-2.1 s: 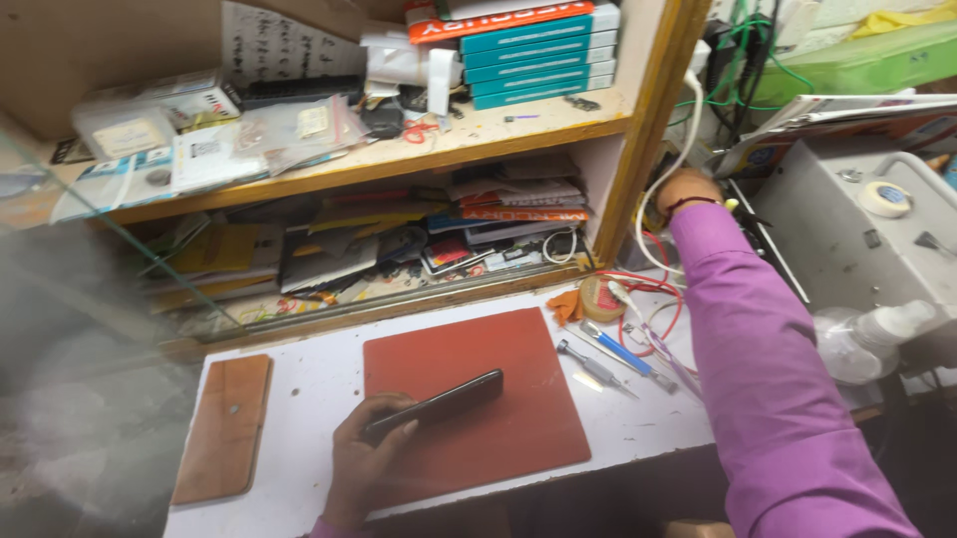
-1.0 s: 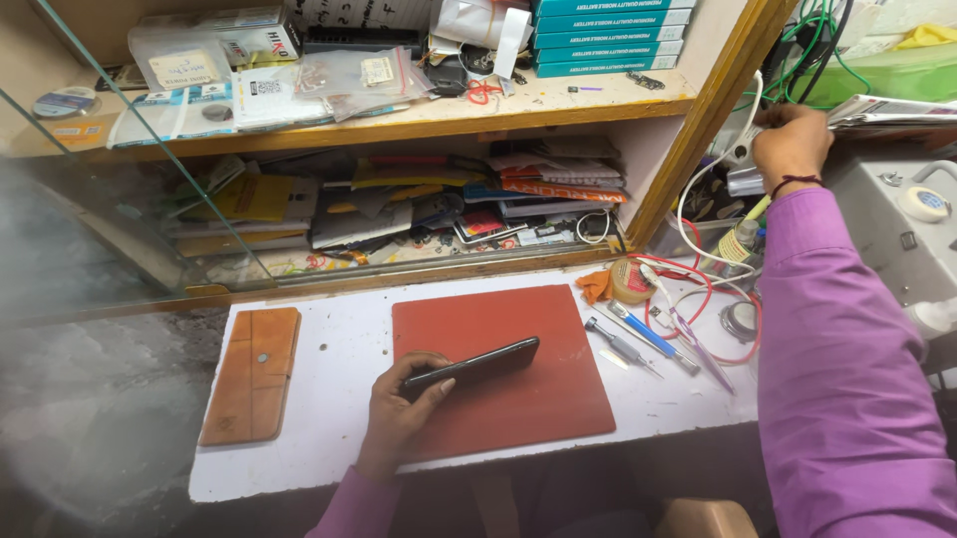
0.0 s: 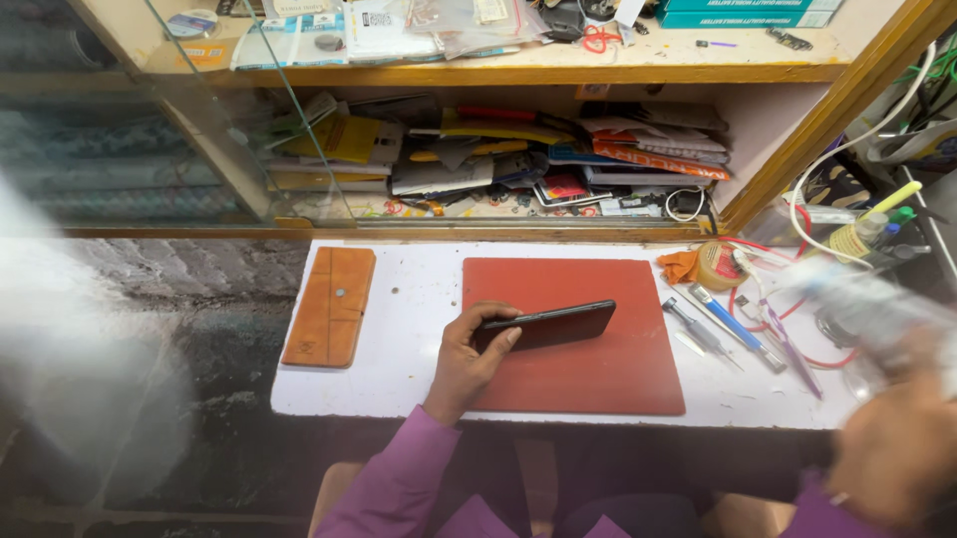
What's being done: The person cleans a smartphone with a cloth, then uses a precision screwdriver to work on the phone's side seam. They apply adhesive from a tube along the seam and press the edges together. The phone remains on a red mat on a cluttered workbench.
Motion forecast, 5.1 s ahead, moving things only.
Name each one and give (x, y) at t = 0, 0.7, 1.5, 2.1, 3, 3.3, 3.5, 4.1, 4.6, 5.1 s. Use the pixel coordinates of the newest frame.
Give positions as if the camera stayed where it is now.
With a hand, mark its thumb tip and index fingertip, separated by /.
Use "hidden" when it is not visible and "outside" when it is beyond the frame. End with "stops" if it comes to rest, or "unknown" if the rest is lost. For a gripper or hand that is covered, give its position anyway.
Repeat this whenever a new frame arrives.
white adhesive tube: (860, 306) (579, 381) (587, 389) (590, 387) (670, 373) (684, 375) (695, 375) (617, 283) (621, 299) (644, 369)
small white tube cap: hidden (517, 355) (524, 357) (519, 360) (520, 345) (499, 335) (485, 324) hidden hidden hidden
left hand: (515, 332)/(514, 316) (521, 343)/(518, 347) (520, 351)/(510, 354) (525, 349)/(518, 356) (516, 336)/(500, 352) (492, 320)/(489, 344) (476, 309)/(476, 330) (468, 308)/(460, 307) (531, 342)/(517, 321) (532, 334)/(528, 321)
right hand: (872, 355)/(881, 343) (607, 388)/(605, 366) (597, 402)/(611, 377) (613, 401)/(615, 377) (698, 404)/(690, 357) (691, 382)/(716, 347) (709, 383)/(721, 368) (632, 302)/(646, 286) (637, 315)/(653, 300) (648, 376)/(664, 361)

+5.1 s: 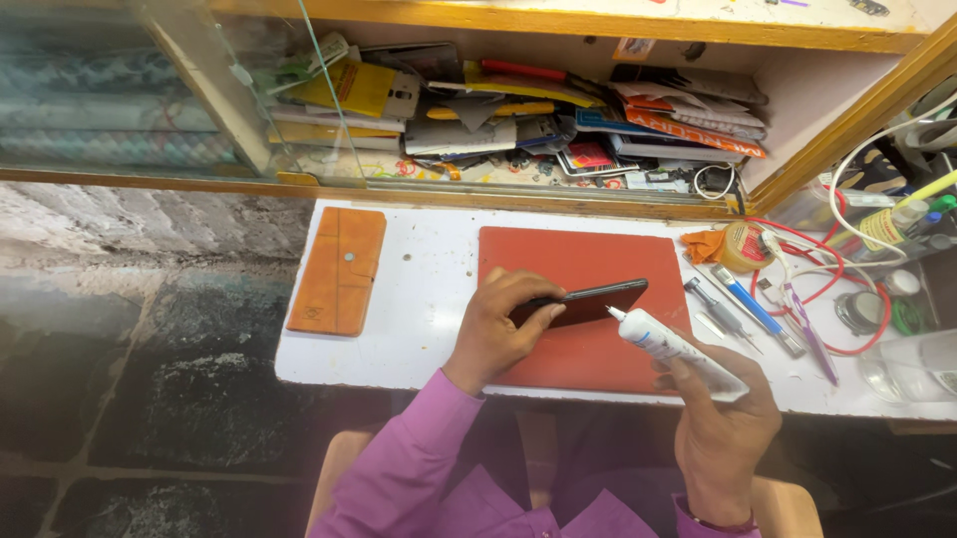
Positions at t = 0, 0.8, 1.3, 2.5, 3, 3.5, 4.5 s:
white adhesive tube: (677, 354) (673, 364) (652, 353) (636, 343) (634, 344) (665, 348) (703, 355)
left hand: (558, 311)/(555, 297) (557, 296)/(552, 292) (557, 296)/(550, 292) (557, 296)/(550, 292) (554, 297)/(552, 291) (567, 293)/(553, 296) (567, 287)/(547, 293)
right hand: (681, 363)/(699, 347) (674, 373)/(693, 355) (652, 363)/(672, 341) (637, 350)/(652, 331) (635, 351)/(650, 333) (663, 353)/(680, 339) (702, 362)/(721, 350)

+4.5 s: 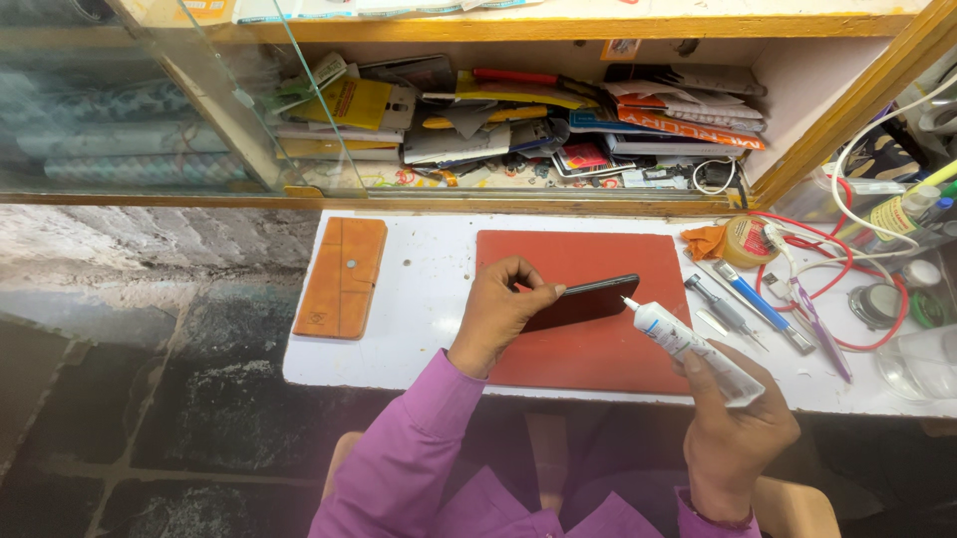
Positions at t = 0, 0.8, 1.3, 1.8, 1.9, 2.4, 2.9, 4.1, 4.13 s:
white adhesive tube: (694, 351) (708, 351) (695, 312) (680, 299) stops
left hand: (559, 289)/(540, 295) (543, 289)/(541, 288) (547, 296)/(542, 293) (557, 318)/(549, 294) (557, 318)/(550, 296) (549, 323)/(551, 303) stops
right hand: (694, 359)/(713, 346) (710, 355)/(727, 342) (700, 320)/(724, 302) (672, 313)/(736, 282) (675, 314)/(727, 285) (573, 331)/(563, 303) (578, 334)/(562, 308) (558, 337)/(549, 307) (557, 338)/(547, 308)

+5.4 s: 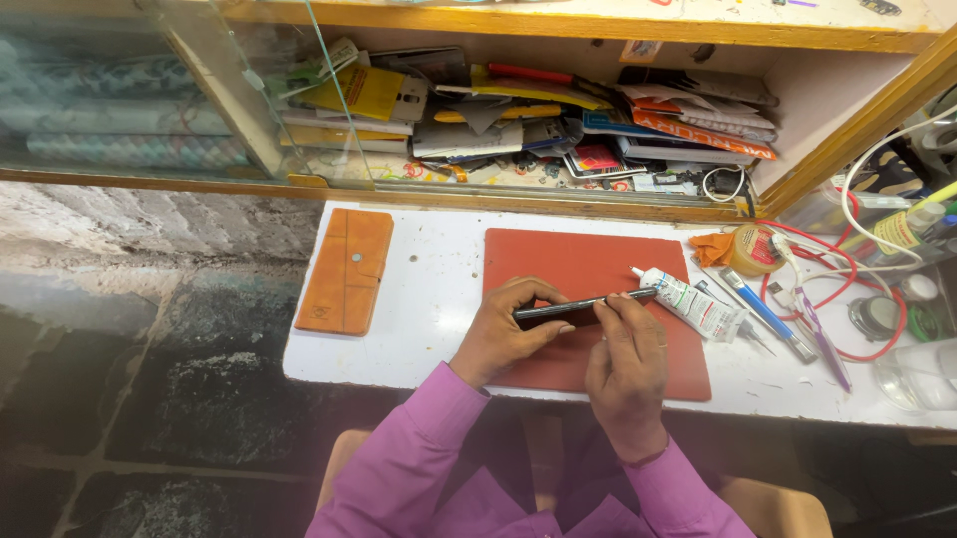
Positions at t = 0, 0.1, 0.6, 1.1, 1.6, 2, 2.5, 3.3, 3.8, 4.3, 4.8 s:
white adhesive tube: (691, 303) (691, 303) (688, 301) (746, 317) (652, 352) (648, 348) (650, 347) (647, 348) (651, 348) (665, 350) (698, 310)
right hand: (608, 332)/(601, 299) (602, 336)/(596, 304) (693, 314)/(724, 286) (748, 327)/(772, 322) (664, 361)/(679, 341) (656, 360)/(672, 338) (659, 361)/(676, 338) (659, 363)/(673, 341) (660, 361)/(678, 341) (684, 361)/(704, 345) (697, 322)/(742, 299)

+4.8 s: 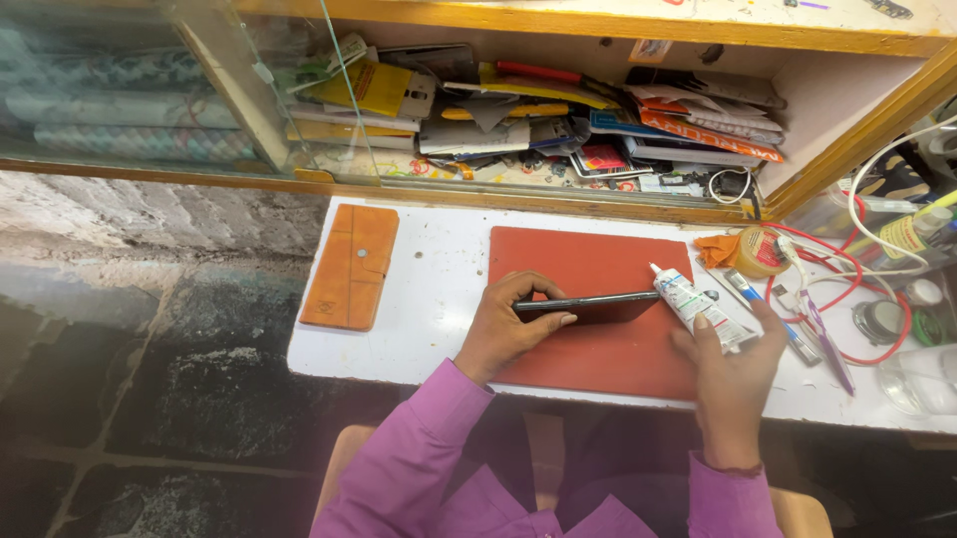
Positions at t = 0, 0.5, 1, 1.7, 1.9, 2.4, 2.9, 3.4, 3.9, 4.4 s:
right hand: (700, 323)/(745, 301) (610, 337)/(607, 310) (597, 326)/(584, 300) (602, 325)/(588, 301) (605, 328)/(590, 302) (602, 330)/(588, 305) (595, 334)/(578, 307) (601, 333)/(585, 303) (588, 333)/(575, 306) (599, 329)/(587, 303)

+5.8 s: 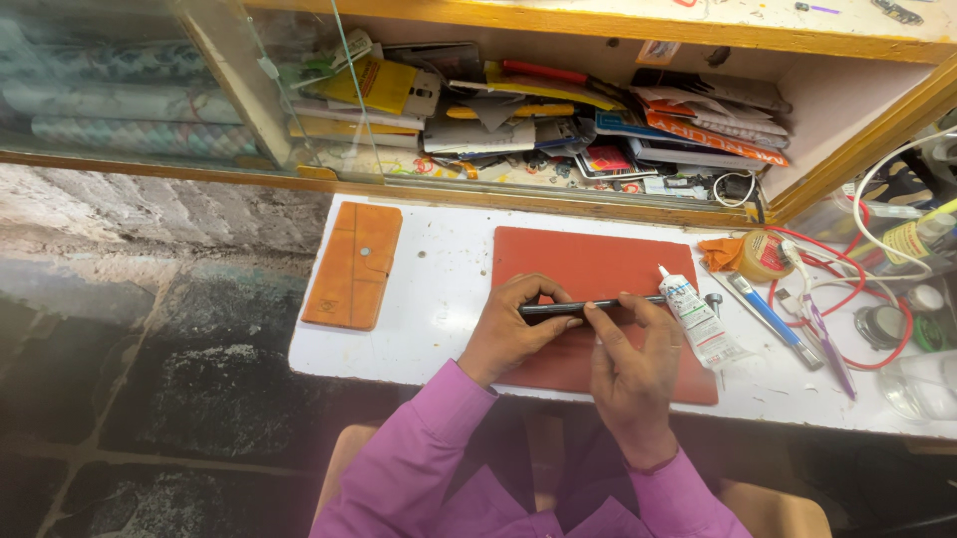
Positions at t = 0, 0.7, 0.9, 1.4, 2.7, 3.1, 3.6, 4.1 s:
right hand: (599, 335)/(591, 306) (600, 333)/(596, 305) (590, 339)/(586, 306) (599, 341)/(589, 309) (638, 313)/(644, 293) (645, 318)/(646, 298) (654, 320)/(650, 301) (644, 318)/(647, 300)

